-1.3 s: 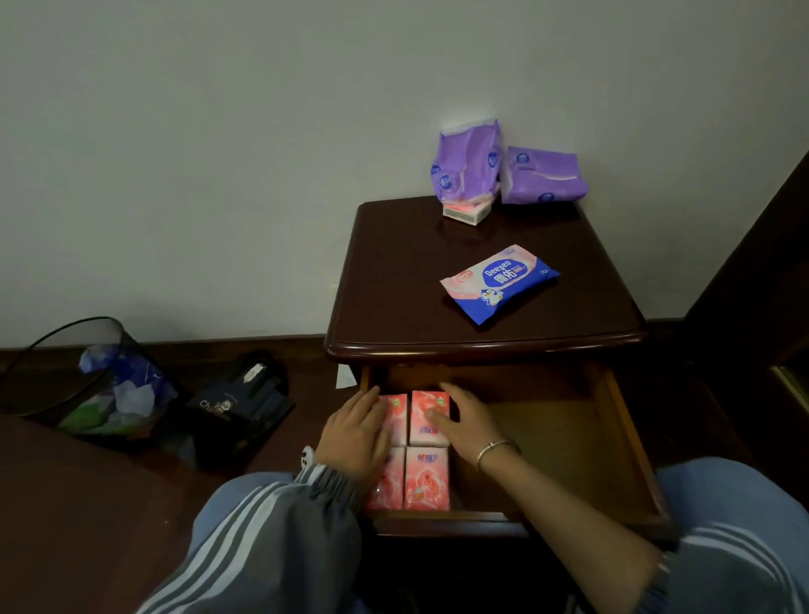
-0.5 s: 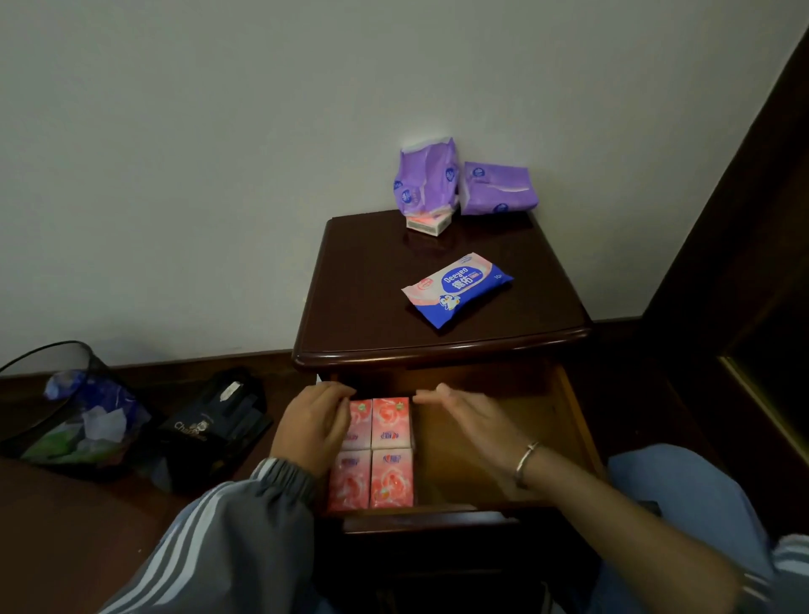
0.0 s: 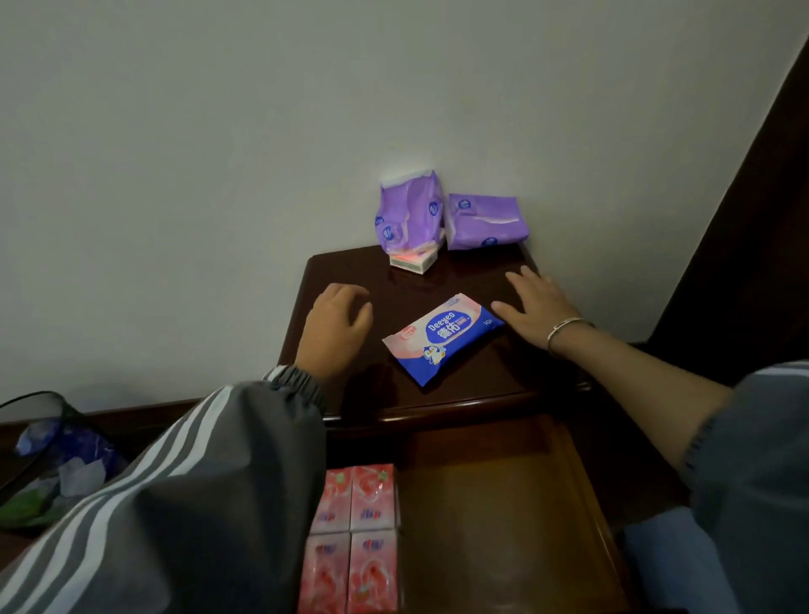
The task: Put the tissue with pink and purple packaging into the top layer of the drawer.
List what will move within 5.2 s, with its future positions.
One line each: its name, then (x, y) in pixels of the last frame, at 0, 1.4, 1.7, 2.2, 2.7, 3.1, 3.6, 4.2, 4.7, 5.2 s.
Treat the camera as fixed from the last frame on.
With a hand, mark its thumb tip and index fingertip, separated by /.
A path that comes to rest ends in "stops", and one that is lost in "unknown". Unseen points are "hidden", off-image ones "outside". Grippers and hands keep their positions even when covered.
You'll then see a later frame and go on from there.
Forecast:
crumpled purple tissue pack: (410, 213) (323, 264) (334, 265) stops
small pink tissue packet: (415, 258) (415, 258) (423, 255) (432, 271) (408, 282) (393, 296) (400, 441) (430, 507) (423, 561) hidden
small pink tissue packet: hidden (424, 230) (435, 233) (431, 247) (398, 264) (382, 261) (421, 475) (488, 495) (461, 523) (420, 553)
left hand: (366, 306)/(365, 294) (382, 263)/(374, 217) (436, 275)/(431, 220) (450, 286)/(420, 246) (424, 284)/(387, 262) (407, 251)/(387, 263) (436, 411)/(426, 432) (444, 502)/(417, 472) (369, 506)/(352, 456) (327, 504)/(294, 479)
right hand: (495, 304)/(510, 274) (492, 312)/(499, 288) (492, 312)/(498, 286) (491, 313)/(497, 287) (492, 313)/(499, 289) (518, 289)/(517, 279) (400, 517)/(428, 448) (490, 509)/(481, 453) (450, 513)/(452, 491) (414, 515)/(444, 492)

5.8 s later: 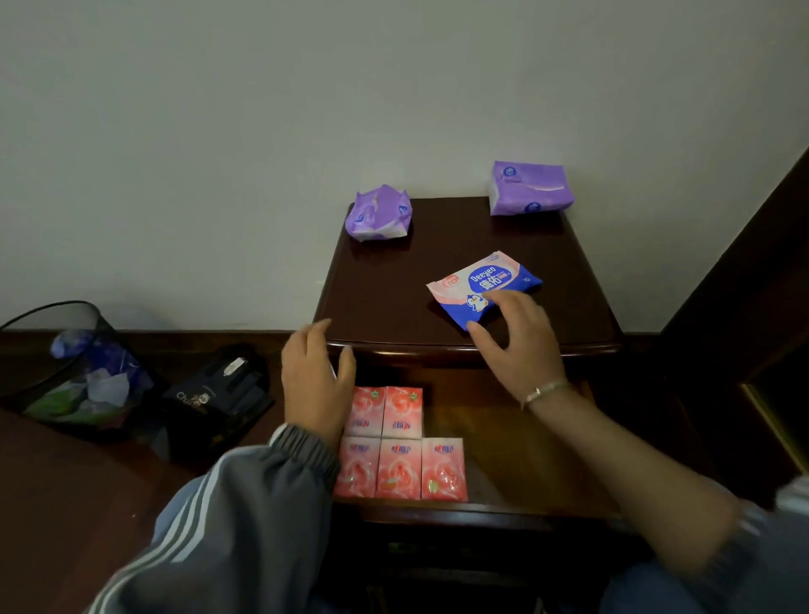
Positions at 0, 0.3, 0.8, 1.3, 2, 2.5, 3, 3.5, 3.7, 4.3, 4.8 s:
crumpled purple tissue pack: (379, 213) (379, 213) (382, 210) (399, 248) (538, 416) (551, 442) (539, 397) (539, 397) (516, 398) (527, 410) (531, 418)
pink and blue wet wipes pack: (484, 287) (485, 280) (540, 288) (543, 284) (703, 399) (655, 421) (488, 409) (459, 406) stops
left hand: (342, 347)/(326, 321) (367, 282)/(349, 256) (415, 232)/(392, 215) (414, 273)/(400, 267) (575, 449)/(544, 446) (549, 445)/(544, 434) (413, 444)/(410, 396) (417, 448)/(412, 403) (450, 418)/(444, 389) (474, 441)/(470, 400) (422, 424)/(420, 386)
right hand: (471, 320)/(487, 293) (440, 310)/(459, 278) (506, 317)/(531, 279) (521, 311)/(530, 285) (715, 397)/(713, 396) (659, 430)/(659, 421) (488, 424)/(478, 401) (476, 401)/(474, 368) (493, 426)/(494, 394) (515, 444)/(512, 409) (447, 445)/(448, 422)

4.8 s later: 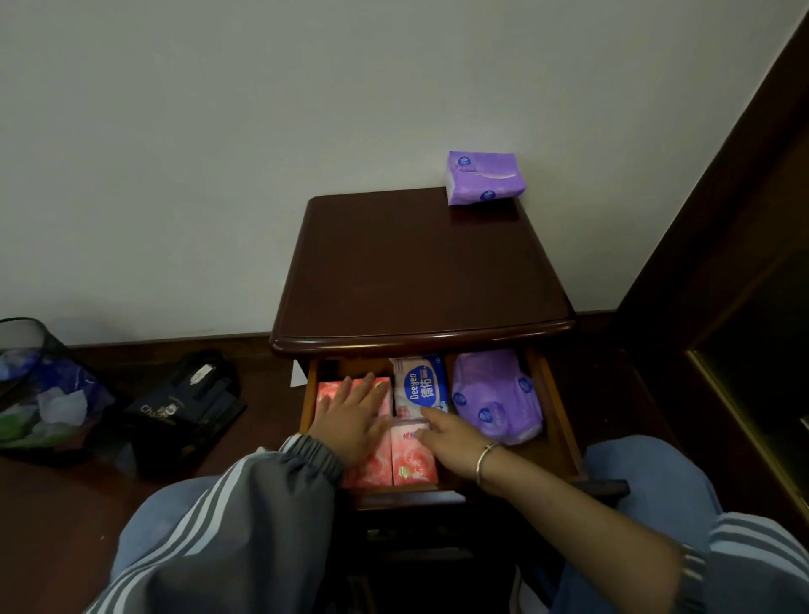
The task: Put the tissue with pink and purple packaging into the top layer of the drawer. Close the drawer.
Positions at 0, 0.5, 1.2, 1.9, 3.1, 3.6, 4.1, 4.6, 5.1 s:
rectangular purple tissue pack: (484, 177) (484, 177) (483, 177) (467, 307) (492, 393) (492, 382) (490, 386) hidden hidden
wooden drawer with pink packets: (440, 428) (440, 428) (440, 428) (440, 428) (440, 428) (437, 428) (437, 429) (428, 380) (426, 362)
left hand: (391, 412)/(387, 375) (401, 290)/(408, 263) (453, 203)/(456, 192) (399, 319)/(416, 310) (364, 494)/(330, 403) (362, 508)/(334, 404) (347, 517)/(321, 389) (355, 420)/(321, 323) (341, 365)/(325, 313)
right hand: (415, 430)/(416, 408) (512, 274)/(525, 248) (499, 271)/(516, 243) (526, 281)/(497, 302) (503, 423)/(532, 370) (504, 403)/(510, 378) (516, 517)/(499, 391) (489, 411)/(494, 299) (489, 349)/(507, 295)

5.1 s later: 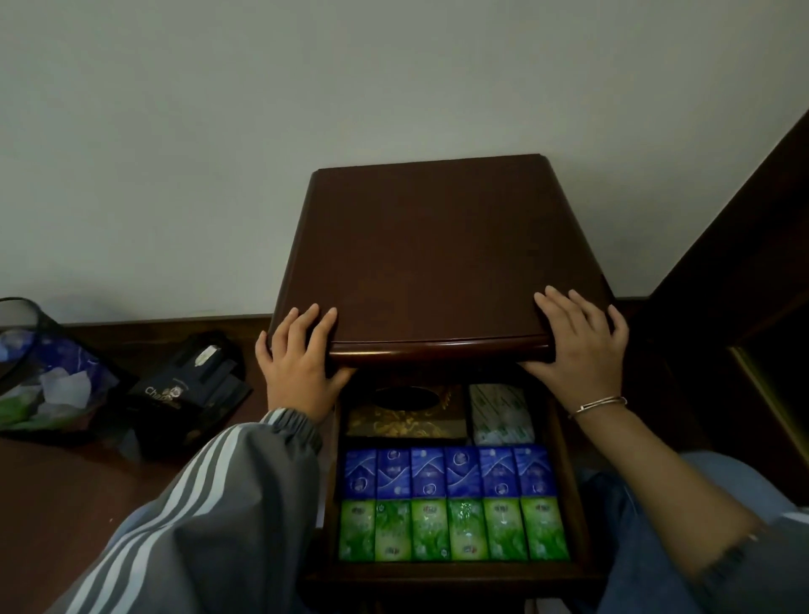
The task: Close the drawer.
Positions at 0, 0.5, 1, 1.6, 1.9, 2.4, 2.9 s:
wooden drawer with blue and green packets: (453, 479) (453, 479) (442, 449) (443, 434) (442, 408) (432, 394) (434, 389)
left hand: (347, 370)/(329, 311) (367, 421)/(320, 363) (358, 542)/(379, 590) (316, 497)/(372, 522) (313, 444)/(373, 457) (294, 405)/(345, 397) (325, 383)/(349, 388)
right hand: (516, 356)/(542, 295) (511, 410)/(534, 341) (514, 533)/(499, 605) (530, 478)/(480, 527) (548, 413)/(491, 443) (561, 377)/(508, 389) (542, 376)/(505, 389)

